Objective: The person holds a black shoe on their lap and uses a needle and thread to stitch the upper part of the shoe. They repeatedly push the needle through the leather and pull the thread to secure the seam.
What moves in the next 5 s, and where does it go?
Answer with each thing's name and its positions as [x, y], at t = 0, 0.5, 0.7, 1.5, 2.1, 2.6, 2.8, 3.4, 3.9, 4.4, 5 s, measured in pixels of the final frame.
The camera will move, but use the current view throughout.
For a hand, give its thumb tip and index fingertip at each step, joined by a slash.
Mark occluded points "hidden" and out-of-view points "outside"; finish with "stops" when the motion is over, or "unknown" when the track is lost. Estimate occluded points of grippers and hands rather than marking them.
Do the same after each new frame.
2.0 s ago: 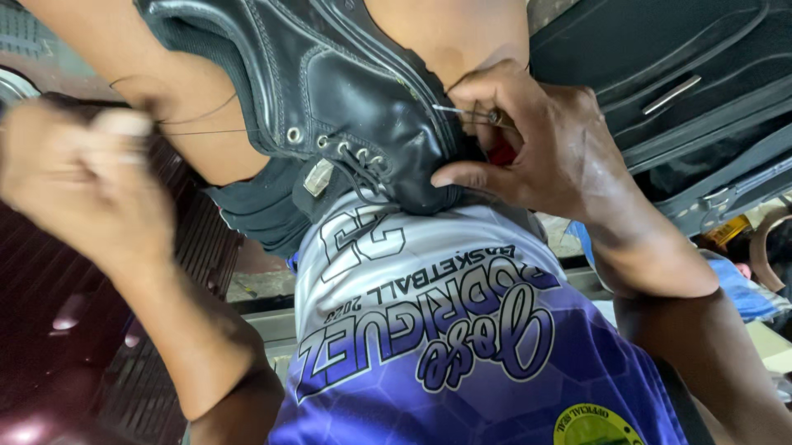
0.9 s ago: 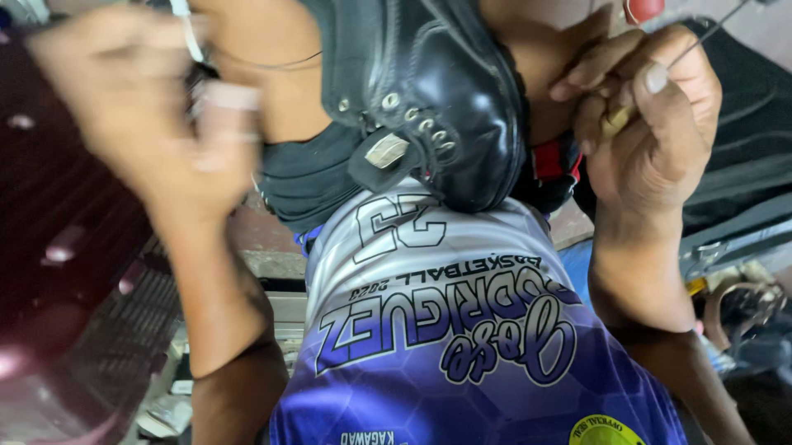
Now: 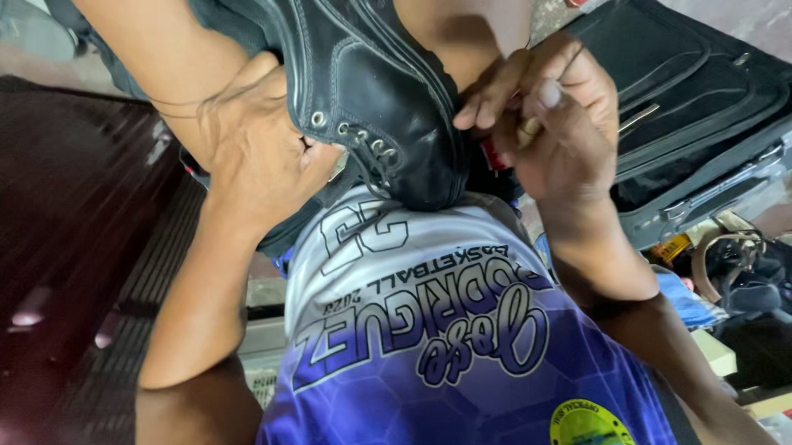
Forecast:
black leather shoe: [365, 87] [332, 45] [301, 9] [331, 55] [326, 55] [346, 49] [355, 60] [384, 61] [372, 67] [361, 52] [349, 63]
wooden-handled stitching awl: [547, 101] [458, 59] outside [466, 119] [451, 108] [479, 102] [495, 94] [522, 83] [530, 88] [491, 89] [466, 92]
black thread: [179, 109] [156, 102] [133, 98] [187, 84] [187, 84] [184, 82] [221, 109] [236, 111] [268, 141] [179, 86] [187, 91]
left hand: [346, 145]/[308, 133] [327, 150]/[292, 150] [321, 133]/[271, 145] [354, 129]/[354, 102] [363, 137]/[360, 112] [368, 141]/[336, 110] [172, 111]/[164, 114] [164, 132]/[161, 128] [277, 149]/[253, 139] [306, 100]/[321, 81] [351, 115]/[340, 67]
right hand: [552, 89]/[539, 109] [420, 56]/[452, 89] outside/[419, 21] [484, 129]/[470, 107] [484, 138]/[463, 106] [448, 105]/[470, 94] [469, 105]/[487, 90] [497, 75]/[506, 77] [512, 87]/[505, 78] [473, 98]/[485, 77] [463, 110]/[485, 88]

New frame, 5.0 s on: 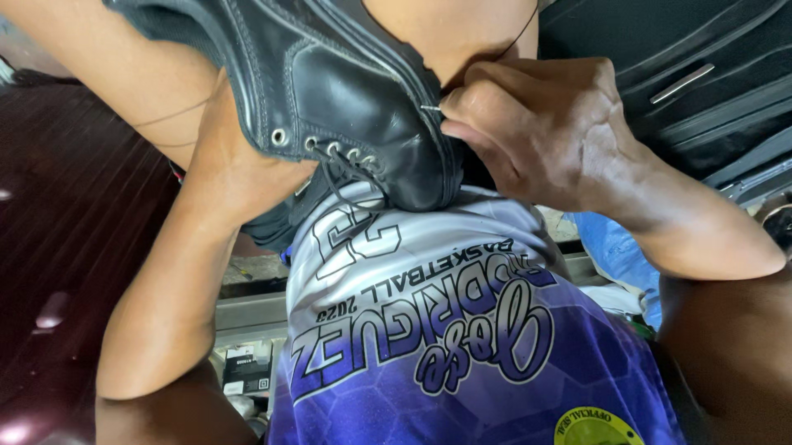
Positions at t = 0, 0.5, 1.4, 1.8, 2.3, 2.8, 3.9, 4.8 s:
black leather shoe: [324, 80] [332, 78] [289, 57] [376, 58] [289, 67] [284, 66] [316, 60] [315, 63]
wooden-handled stitching awl: [445, 111] [450, 98] [572, 79] [489, 110] hidden hidden [470, 95] [468, 90]
black thread: [171, 117] [171, 112] [495, 72] [398, 100] [457, 76] [482, 63] [185, 104] [133, 102]
left hand: [336, 128]/[320, 80] [339, 120]/[329, 95] [479, 133]/[479, 80] [384, 95]/outside [470, 177]/outside [470, 171]/outside [9, 118]/[12, 144] [278, 101]/[251, 98]
right hand: [445, 129]/[464, 108] [445, 120]/[467, 76] [523, 101]/[609, 93] [456, 126]/[487, 104] unknown

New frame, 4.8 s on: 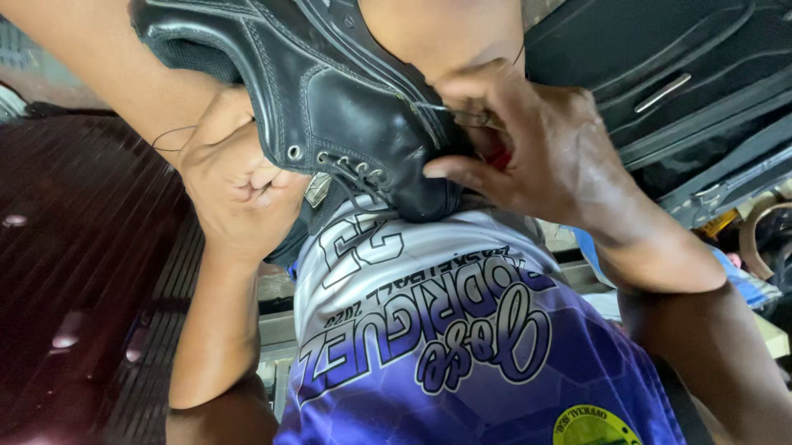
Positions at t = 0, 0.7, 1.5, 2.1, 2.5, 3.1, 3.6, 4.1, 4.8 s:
black leather shoe: [328, 96] [306, 85] [318, 77] [307, 82] [308, 85] [319, 89] [332, 94] [348, 101] [344, 100]
wooden-handled stitching awl: [460, 114] [430, 99] [437, 108] [440, 113] [428, 110] [432, 113] [453, 101] [488, 101] [462, 104]
black thread: [173, 136] [151, 130] [479, 50] [476, 48] [476, 48] [476, 48] [195, 120] [215, 122] [229, 117]
left hand: [296, 130]/[272, 128] [253, 102]/[227, 77] [363, 142]/[348, 116] [345, 144]/[350, 126] [355, 150]/[354, 134] [331, 172]/[313, 154] [174, 168]/[139, 130] [212, 153]/[220, 154] [235, 160]/[245, 160]
right hand: [437, 172]/[463, 95] [388, 104]/[431, 125] [595, 30]/[577, 12] [469, 123]/[445, 97] [476, 128]/[449, 104] [443, 116]/[464, 106] [455, 100]/[464, 87] [460, 105]/[471, 93] [451, 110]/[465, 98]

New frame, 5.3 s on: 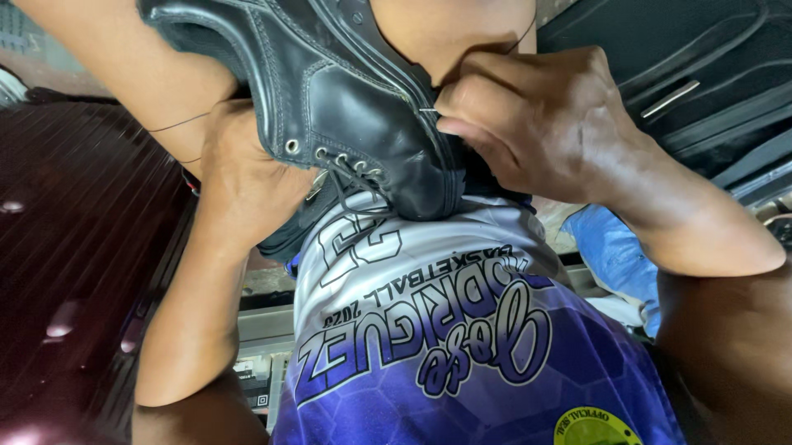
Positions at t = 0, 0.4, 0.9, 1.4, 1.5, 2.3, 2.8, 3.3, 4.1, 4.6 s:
black leather shoe: [332, 89] [332, 97] [343, 91] [323, 91] [323, 86] [390, 100] [312, 86] [303, 86] [341, 73] [347, 79]
wooden-handled stitching awl: [439, 111] [434, 112] [452, 96] [584, 48] [588, 54] [457, 115] [453, 98] [463, 102] [478, 107] [483, 119]
black thread: [179, 124] [186, 124] [186, 116] [473, 73] [477, 78] [408, 110] [410, 111] [467, 78] [177, 100] [214, 101]
left hand: [335, 137]/[329, 127] [339, 139]/[329, 116] [347, 147]/[337, 139] [301, 121]/[296, 94] [252, 128]/[219, 96] [385, 87]/outside [462, 177]/[370, 18] [466, 172]/[382, 7] [301, 147]/[261, 172] [25, 50]/[39, 122]
right hand: [440, 122]/[460, 109] [438, 118]/[456, 113] [464, 108]/[487, 77] [545, 81]/[625, 52] [539, 83]/[628, 73] [465, 124]/[481, 96] [443, 91]/[463, 83] [646, 12]/outside [421, 181]/[454, 68] [410, 157]/[457, 87]

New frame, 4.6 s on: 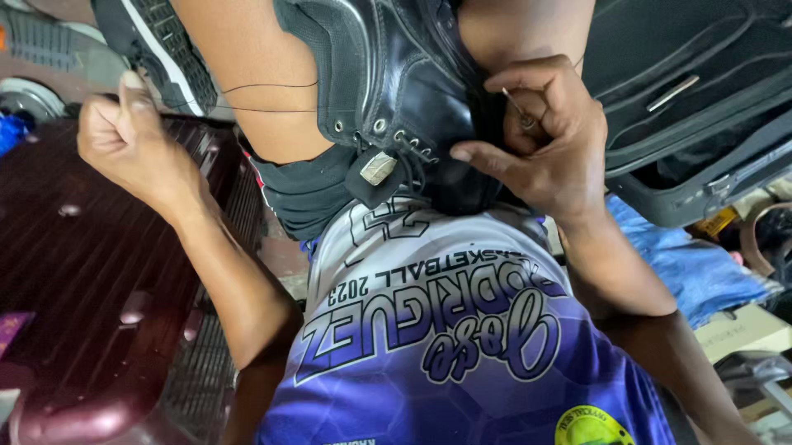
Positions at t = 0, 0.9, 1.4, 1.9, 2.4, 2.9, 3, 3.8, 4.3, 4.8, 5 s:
black leather shoe: [402, 84] [400, 73] [392, 85] [383, 45] [409, 70] [400, 72] [398, 74] [397, 81] [398, 75] [396, 78] [393, 81]
wooden-handled stitching awl: [521, 114] [530, 88] [622, 48] [455, 55] [484, 78] [510, 99] [503, 101] [498, 101] [505, 89] [516, 88] [520, 87]
black thread: [266, 109] [252, 95] [253, 104] [242, 99] [275, 97] [289, 93] stops
left hand: [119, 65]/[125, 127] [374, 123]/[356, 130] [385, 139]/[385, 96] [382, 125]/[381, 86] [418, 165]/[408, 98] [417, 111]/[420, 105] [416, 112]/[421, 105] [427, 122]/[425, 107] [431, 119]/[426, 108] [432, 119]/[427, 106] [423, 119]/[417, 107]
right hand: [455, 149]/[500, 88] [492, 145]/[523, 64] [566, 81]/[567, 88] [414, 51]/[458, 67] [593, 27]/[568, 18] [534, 108]/[517, 86] [532, 111]/[509, 89] [535, 116]/[524, 96] [527, 102]/[506, 81] [508, 105]/[508, 91] [489, 96]/[505, 88]

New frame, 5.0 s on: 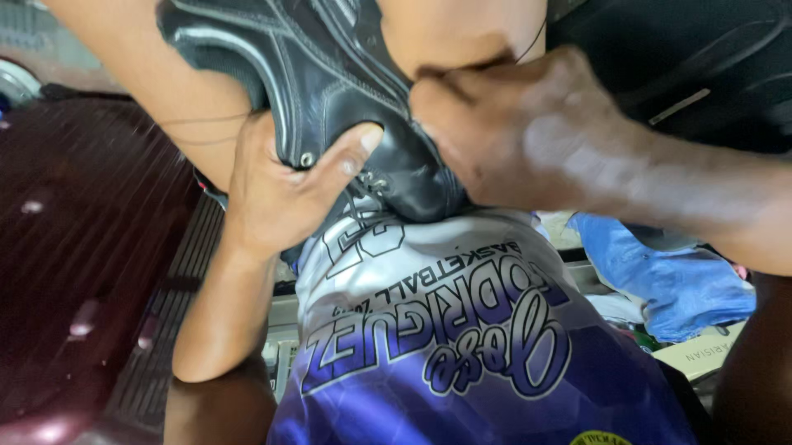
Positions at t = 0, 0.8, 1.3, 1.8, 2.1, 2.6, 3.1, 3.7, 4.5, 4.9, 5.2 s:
black leather shoe: [332, 96] [350, 95] [363, 98] [352, 99] [349, 105] [356, 97] [354, 99] [339, 54] [369, 76] [327, 71] [320, 82]
wooden-handled stitching awl: [469, 114] [491, 110] [477, 106] [458, 117] [454, 117] [458, 103] [584, 87] [489, 134] [497, 141] [436, 142] hidden
black thread: [200, 121] [212, 116] [189, 115] [212, 116] [212, 118] [209, 113] [483, 82] [479, 94] [440, 140] [419, 136] [498, 84]
left hand: [365, 142]/[359, 127] [333, 172]/[318, 153] [280, 127]/[290, 114] [357, 148]/[357, 125] [363, 146]/[358, 108] [366, 142]/[361, 119] [308, 124]/[300, 94] [422, 126]/[420, 115] [387, 135]/[372, 40] [475, 183]/[427, 25] [464, 190]/[410, 29]
right hand: [438, 120]/[455, 113] [468, 118]/[474, 107] [476, 113]/[480, 99] [466, 136]/[484, 119] [472, 131]/[486, 121] [461, 122]/[510, 88] [572, 104]/[655, 95] [469, 180]/[535, 132] [484, 154]/[514, 136] [454, 122]/[473, 105] unknown

